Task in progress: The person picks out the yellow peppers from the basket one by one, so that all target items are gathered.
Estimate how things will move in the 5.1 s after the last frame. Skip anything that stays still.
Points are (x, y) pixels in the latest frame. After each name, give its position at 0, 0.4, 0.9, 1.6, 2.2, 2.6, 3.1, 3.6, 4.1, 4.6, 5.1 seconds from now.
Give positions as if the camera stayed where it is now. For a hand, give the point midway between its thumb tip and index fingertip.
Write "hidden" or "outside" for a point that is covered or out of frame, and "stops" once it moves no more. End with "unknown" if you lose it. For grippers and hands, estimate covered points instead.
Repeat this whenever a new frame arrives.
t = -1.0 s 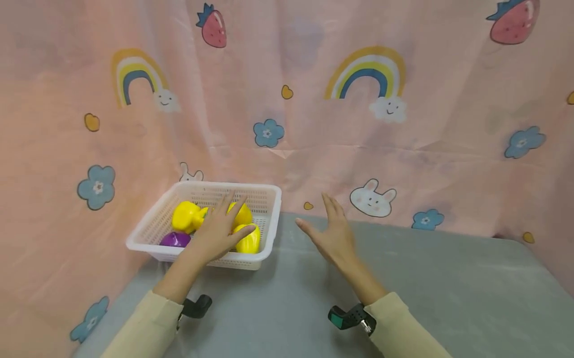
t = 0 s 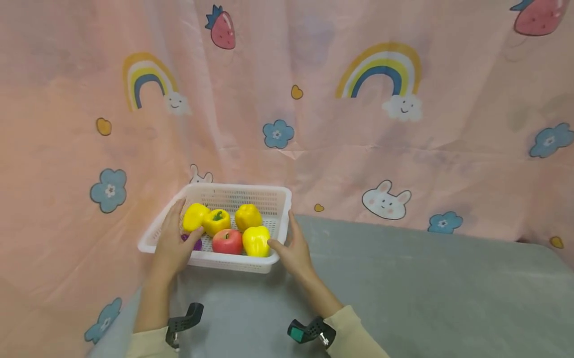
white plastic basket: (220, 226) (221, 227) (225, 227) (224, 226) (244, 224) (264, 224) (304, 228) (339, 237) (345, 241) stops
yellow bell pepper: (257, 241) (257, 241) (257, 241) (260, 240) (280, 241) (299, 243) (341, 248) (377, 256) (383, 260) stops
yellow bell pepper: (248, 217) (248, 217) (248, 217) (251, 217) (270, 216) (287, 217) (323, 221) (353, 228) (359, 233) stops
left hand: (203, 213) (177, 218) (170, 226) (164, 231) (185, 221) (207, 220) (244, 224) (277, 236) (284, 240) (286, 234) (290, 220)
right hand: (288, 224) (290, 226) (295, 226) (295, 227) (318, 230) (339, 231) (383, 236) (419, 243) (424, 247) stops

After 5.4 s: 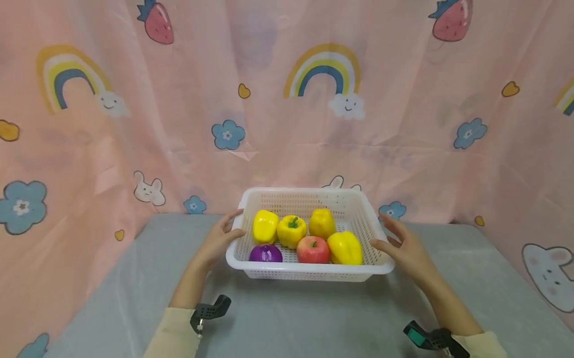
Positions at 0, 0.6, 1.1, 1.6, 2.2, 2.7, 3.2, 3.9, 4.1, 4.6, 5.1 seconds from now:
yellow bell pepper: (345, 249) (345, 248) (345, 248) (345, 248) (345, 247) (343, 237) (350, 226) (384, 205) (392, 204) (406, 209) (410, 215)
right hand: (381, 225) (347, 217) (340, 227) (338, 233) (341, 239) (344, 228) (355, 218) (391, 202) (399, 200) (412, 203) (418, 209)

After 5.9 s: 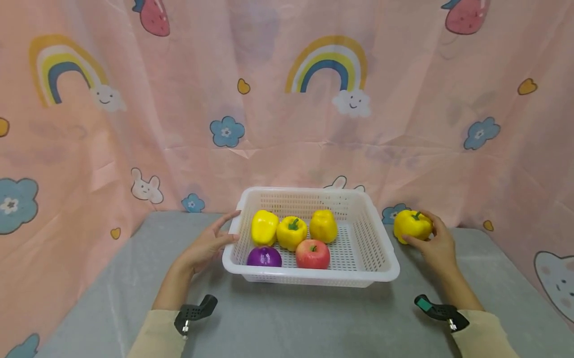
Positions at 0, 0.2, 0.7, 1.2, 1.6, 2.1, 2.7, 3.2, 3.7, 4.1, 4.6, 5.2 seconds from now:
right hand: (420, 221) (421, 222) (421, 218) (427, 210) (424, 201) (407, 202) (368, 217) (344, 217) (334, 212) (326, 215) (326, 218) (331, 220)

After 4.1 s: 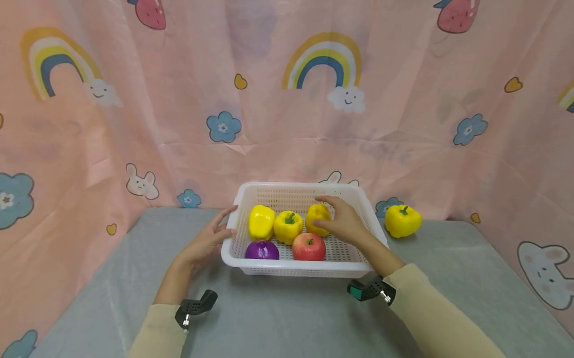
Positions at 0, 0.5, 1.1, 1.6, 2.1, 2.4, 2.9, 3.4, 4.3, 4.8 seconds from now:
yellow bell pepper: (318, 220) (318, 220) (320, 222) (326, 224) (328, 227) (331, 231) (335, 234) (337, 238) (333, 229) (331, 237)
right hand: (322, 209) (322, 213) (327, 215) (332, 217) (333, 220) (332, 221) (334, 227) (334, 229) (333, 218) (332, 222)

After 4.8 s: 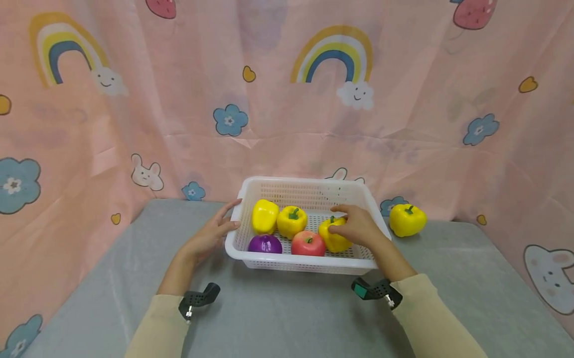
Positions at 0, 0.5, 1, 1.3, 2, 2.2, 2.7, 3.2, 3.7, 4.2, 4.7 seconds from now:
yellow bell pepper: (335, 235) (335, 235) (338, 223) (347, 212) (374, 205) (384, 201) (413, 193) (435, 194) (449, 197) (453, 202) (448, 212)
right hand: (337, 219) (336, 224) (343, 212) (353, 205) (377, 198) (388, 194) (418, 188) (444, 187) (459, 190) (462, 195) (458, 204)

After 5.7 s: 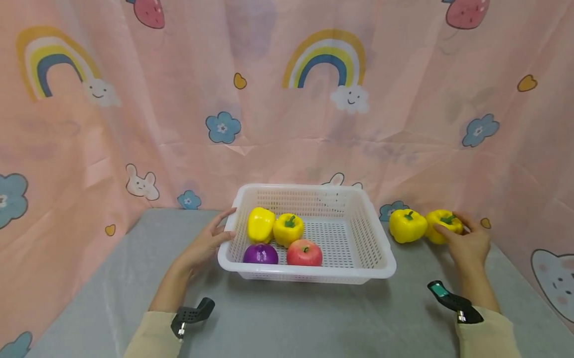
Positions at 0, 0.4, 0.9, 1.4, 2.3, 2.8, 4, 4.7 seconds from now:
right hand: (453, 217) (453, 221) (453, 221) (461, 207) (429, 183) (384, 190) (303, 200) (296, 202)

